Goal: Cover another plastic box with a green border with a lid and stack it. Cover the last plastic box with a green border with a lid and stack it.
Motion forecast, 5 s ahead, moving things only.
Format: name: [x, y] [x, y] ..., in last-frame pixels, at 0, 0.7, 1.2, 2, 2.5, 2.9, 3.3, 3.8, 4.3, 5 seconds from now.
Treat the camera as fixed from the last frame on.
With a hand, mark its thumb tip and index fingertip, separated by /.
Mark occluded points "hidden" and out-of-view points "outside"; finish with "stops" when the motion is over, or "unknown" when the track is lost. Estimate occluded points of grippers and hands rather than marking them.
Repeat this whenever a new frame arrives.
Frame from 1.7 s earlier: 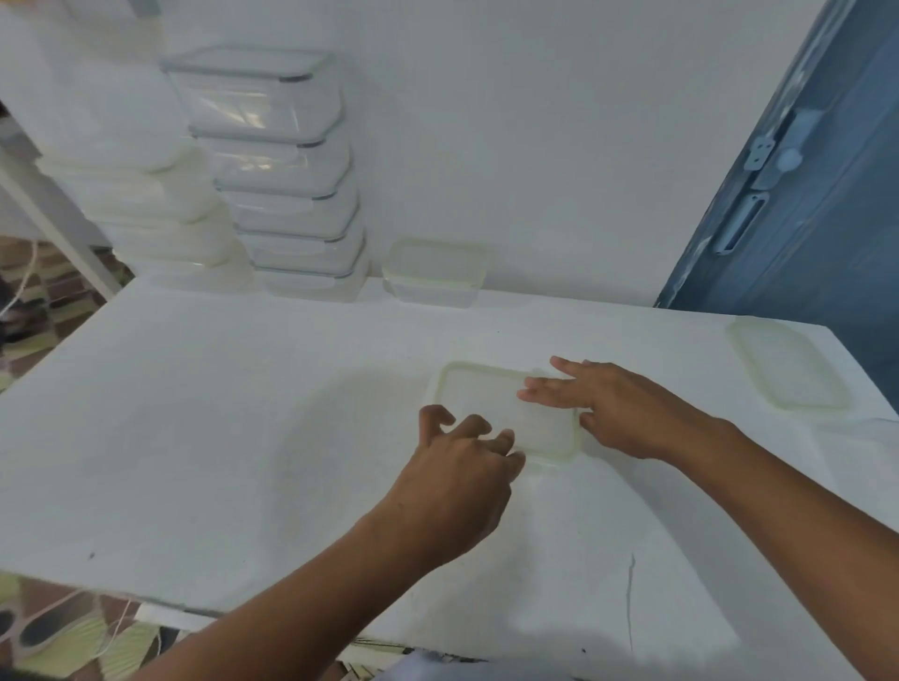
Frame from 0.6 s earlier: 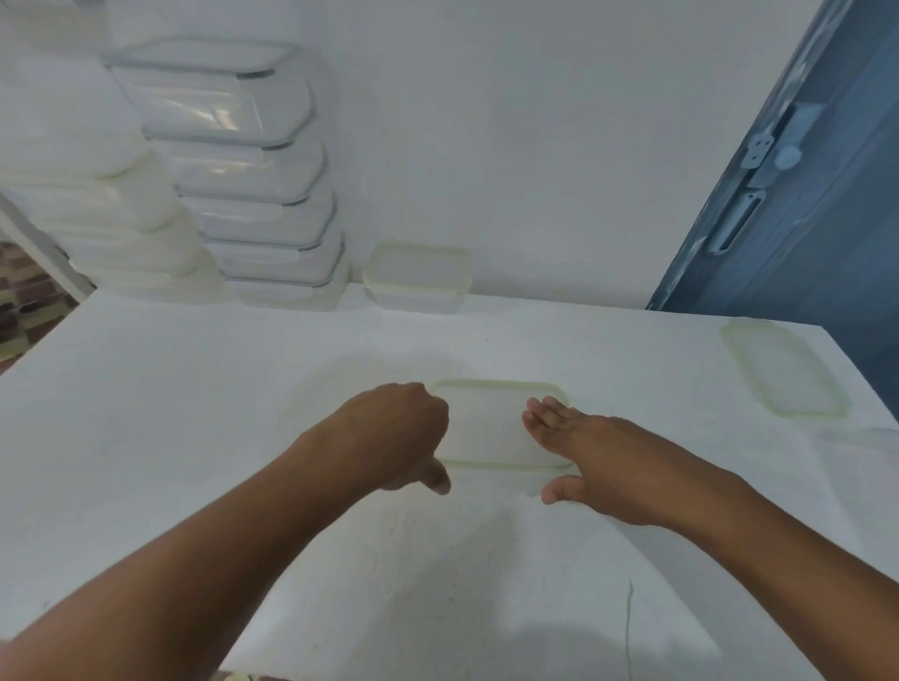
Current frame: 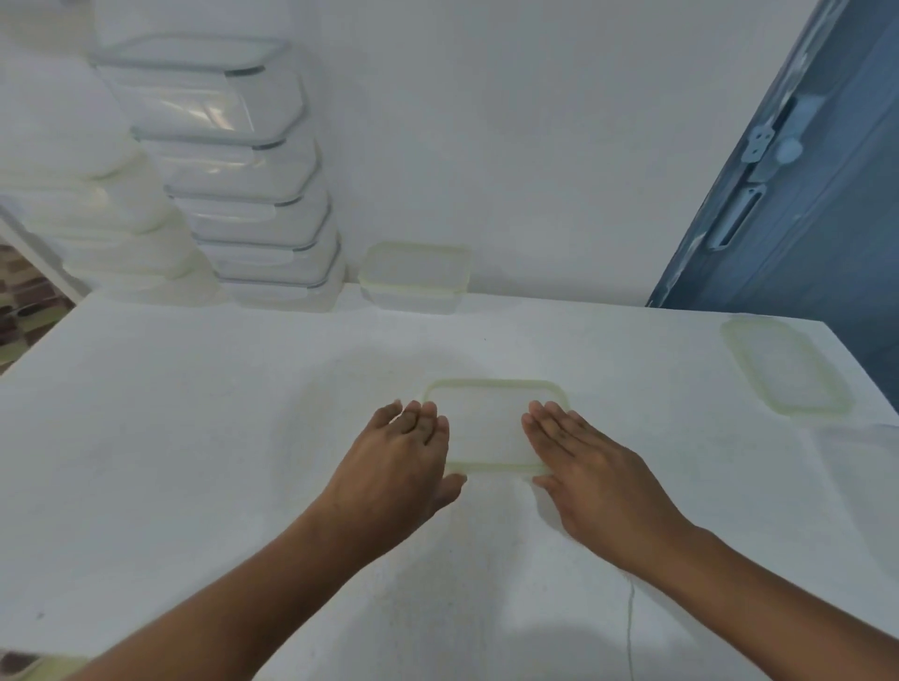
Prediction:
clear plastic box with green-rimmed lid: [496, 425] [492, 424] [495, 423] [497, 420] [494, 423] [506, 443] [511, 451] [503, 445] [437, 249] [417, 246]
left hand: [451, 475]/[421, 431] [445, 512]/[458, 514] [476, 501]/[479, 424] [468, 499]/[436, 462] [462, 499]/[458, 449] [449, 482]/[473, 446] [404, 428]/[418, 388] [425, 410]/[416, 440] [346, 206]/[346, 252] [345, 219]/[350, 237]
right hand: [543, 472]/[536, 428] [574, 433]/[524, 400] [493, 503]/[501, 404] [502, 510]/[498, 398] [522, 530]/[529, 456] [497, 543]/[521, 480] [478, 510]/[481, 453] [580, 414]/[592, 475] [519, 207]/[517, 265] [477, 216]/[491, 248]

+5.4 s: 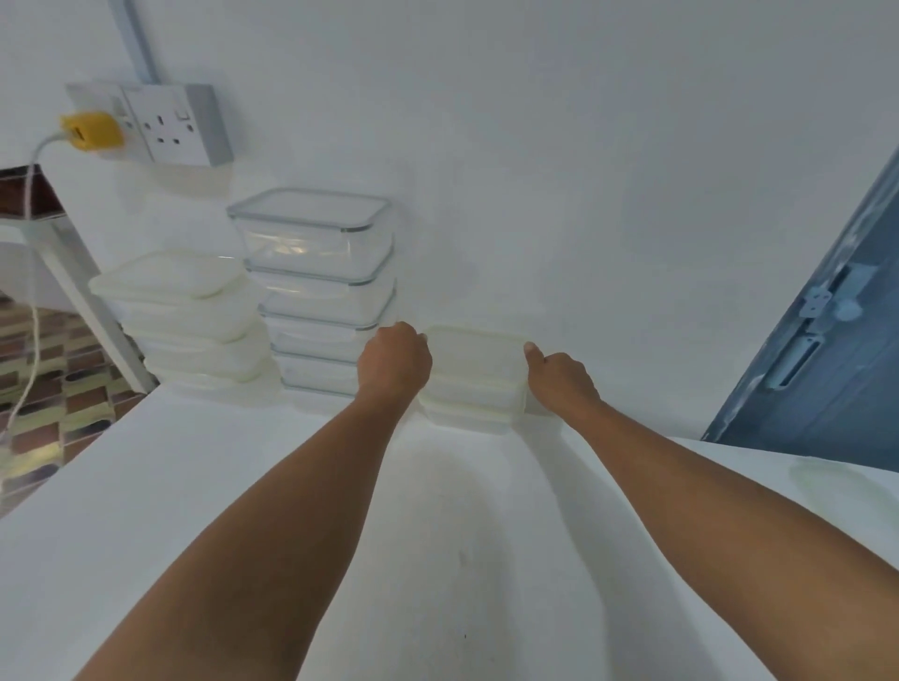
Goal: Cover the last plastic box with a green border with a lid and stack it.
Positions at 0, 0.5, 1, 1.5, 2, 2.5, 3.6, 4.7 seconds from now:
clear plastic box: outside outside outside outside outside outside [534, 573] [545, 650]
left hand: [414, 331]/[406, 348] [495, 300]/[481, 314] [722, 359]/[713, 363] [885, 455]/[885, 465] outside outside [424, 562]/[458, 587] [475, 553]/[457, 604]
right hand: [531, 342]/[540, 383] [631, 345]/[662, 358] [892, 406]/outside outside outside outside [647, 614]/[647, 609] [633, 586]/[626, 622]

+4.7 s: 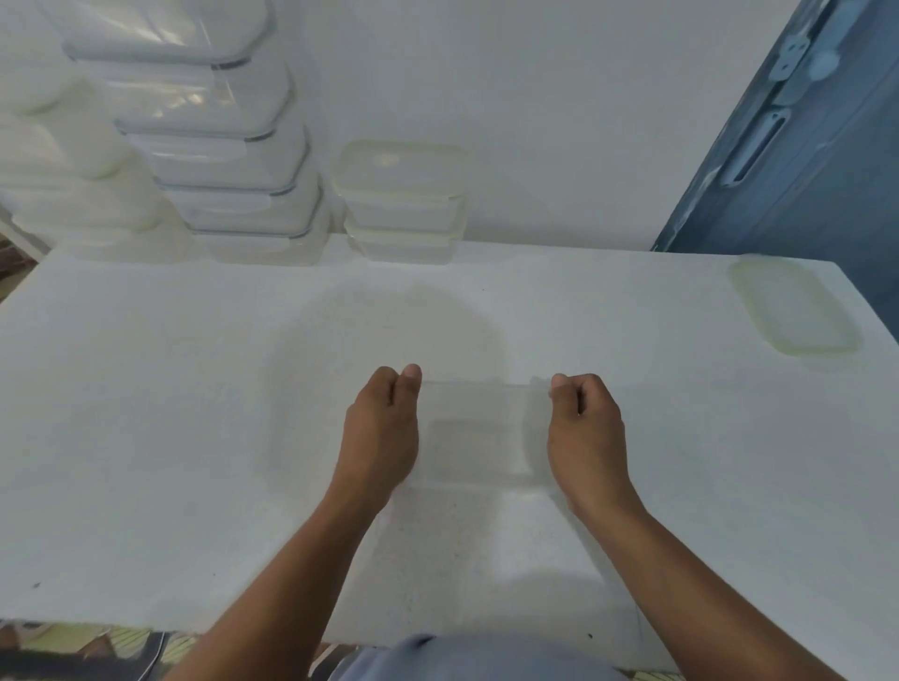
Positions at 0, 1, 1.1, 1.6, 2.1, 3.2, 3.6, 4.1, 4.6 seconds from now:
green-rimmed plastic lid: [794, 306] [794, 306] [794, 306] [794, 306] [808, 307] [706, 319] [533, 391] [489, 422] [488, 434]
left hand: [410, 364]/[395, 407] [447, 353]/[456, 371] [529, 371]/[543, 385] [798, 339]/[809, 334] [769, 256]/[748, 254] [641, 287]/[637, 281] [458, 340]/[447, 365] [418, 382]/[412, 393] [416, 396]/[428, 383]
right hand: [563, 375]/[556, 405] [659, 355]/[650, 359] [681, 344]/[672, 349] [832, 313]/[818, 316] [828, 366]/[835, 350] [794, 326]/[813, 355] [620, 357]/[623, 392] [564, 397]/[564, 410] [559, 408]/[560, 385]

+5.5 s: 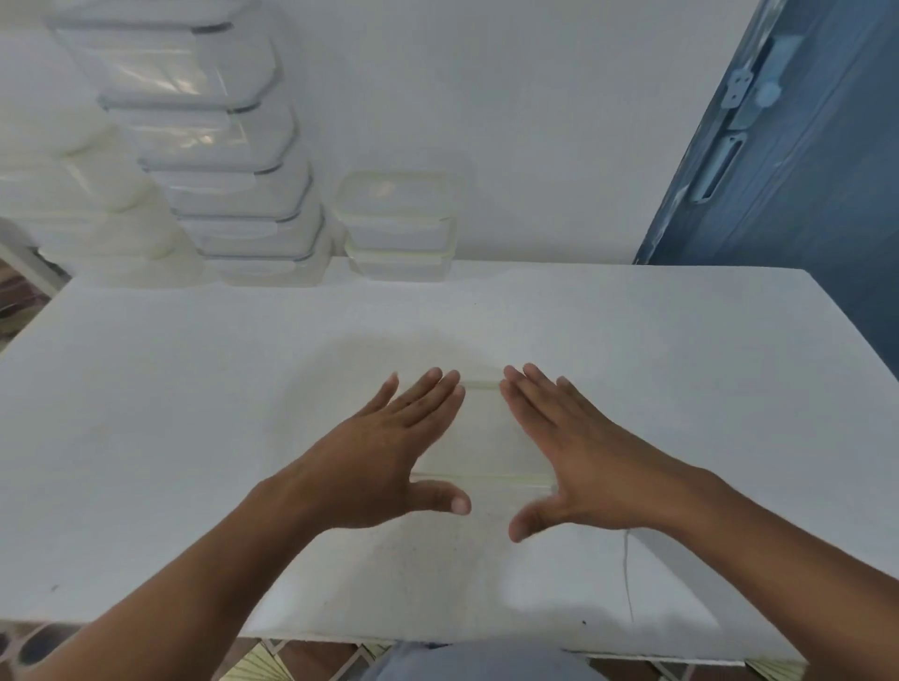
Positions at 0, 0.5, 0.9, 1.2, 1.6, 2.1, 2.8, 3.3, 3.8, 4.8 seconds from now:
clear plastic box: [482, 437] [482, 437] [484, 442] [485, 440] [484, 431] [511, 415] [509, 417] [508, 420] [507, 420] [488, 390]
green-rimmed plastic lid: [482, 431] [484, 432] [483, 434] [484, 433] [484, 427] [512, 411] [511, 411] [509, 412] [509, 414] [490, 385]
left hand: [472, 504]/[464, 378] [470, 504]/[461, 383] [467, 483]/[456, 386] [468, 486]/[457, 385] [468, 534]/[458, 397] [486, 500]/[491, 449] [493, 493]/[493, 406] [482, 488]/[467, 434] [478, 499]/[475, 441] [444, 438]/[440, 384]
right hand: [503, 531]/[509, 374] [498, 498]/[507, 377] [507, 482]/[514, 392] [506, 488]/[509, 388] [529, 456]/[509, 374] [582, 360]/[490, 324] [531, 507]/[523, 383] [530, 487]/[537, 408] [537, 487]/[529, 406] [535, 441]/[526, 362]

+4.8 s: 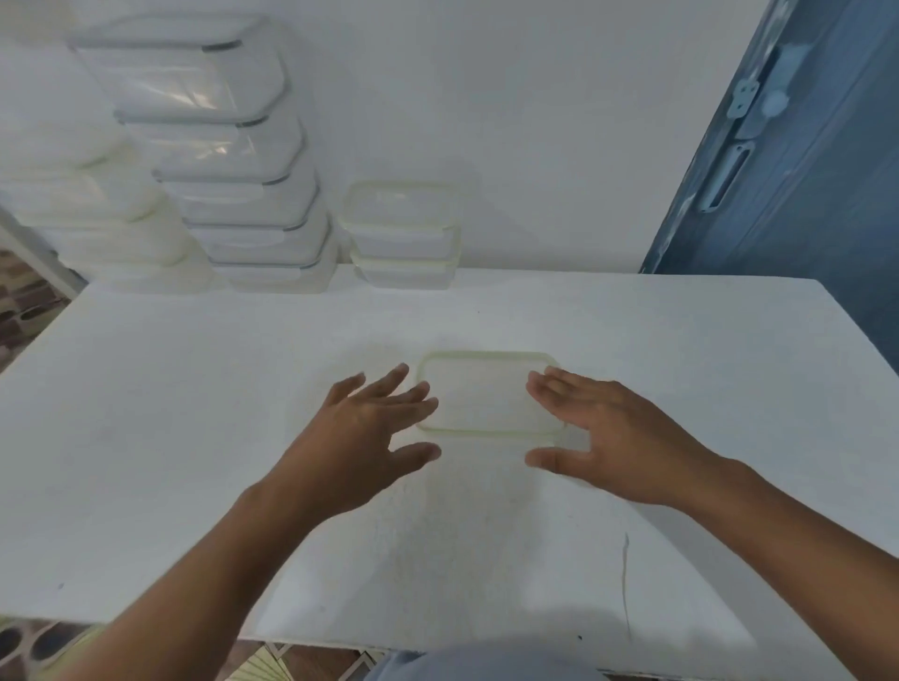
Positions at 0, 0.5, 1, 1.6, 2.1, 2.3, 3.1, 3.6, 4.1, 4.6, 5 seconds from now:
clear plastic box: [487, 399] [486, 400] [485, 400] [485, 404] [480, 412] [480, 408] [479, 410] [479, 412] [485, 421] [476, 431] [483, 431]
green-rimmed plastic lid: [487, 395] [486, 396] [485, 396] [485, 400] [480, 409] [480, 406] [479, 407] [479, 409] [485, 418] [476, 427] [483, 426]
left hand: [441, 447]/[439, 392] [432, 450]/[435, 406] [430, 443]/[422, 413] [434, 464]/[429, 431] [488, 530]/[491, 504] [498, 519]/[510, 496] [444, 501]/[436, 473] [447, 487]/[441, 459] [431, 482]/[438, 448] [393, 391]/[411, 369] [410, 389]/[384, 447]
right hand: [532, 452]/[525, 372] [534, 445]/[531, 390] [535, 439]/[536, 393] [539, 436]/[534, 392] [552, 387]/[513, 361] [561, 374]/[496, 343] [495, 478]/[491, 402] [512, 487]/[520, 447] [504, 508]/[509, 450] [440, 519]/[441, 458] [558, 394]/[583, 448]

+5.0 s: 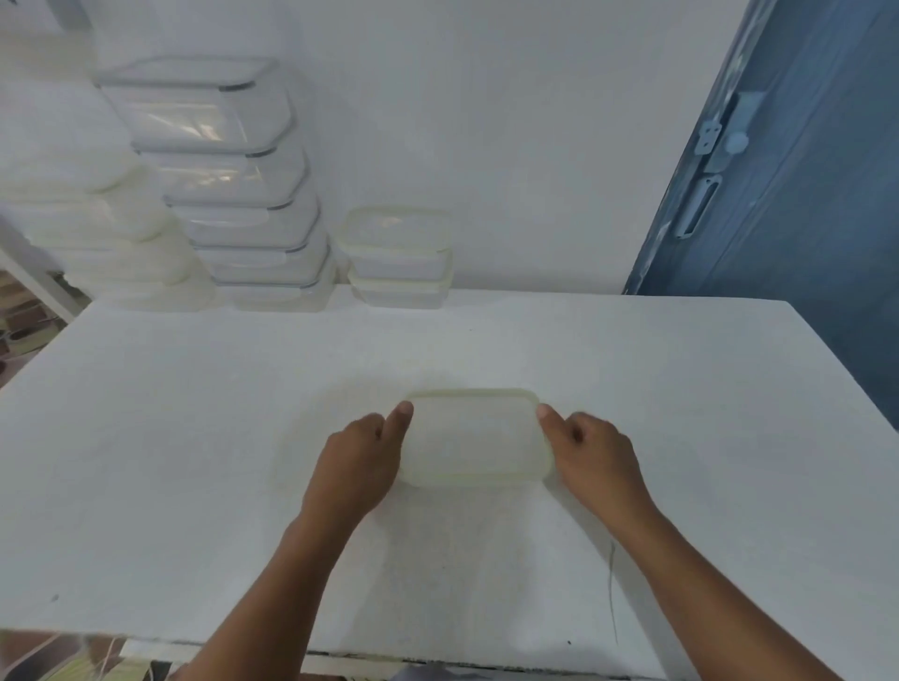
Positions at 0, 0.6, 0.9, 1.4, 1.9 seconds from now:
clear plastic box: [475, 441] [468, 357] [462, 330] [420, 264] [397, 188]
green-rimmed plastic lid: [475, 437] [468, 350] [462, 322] [418, 248] [394, 162]
left hand: [405, 401]/[380, 457] [355, 304]/[335, 367] [338, 272]/[307, 348] [319, 228]/[336, 270] [308, 165]/[319, 188]
right hand: [545, 405]/[570, 457] [566, 314]/[610, 376] [571, 279]/[615, 355] [506, 226]/[537, 277] [462, 135]/[473, 184]

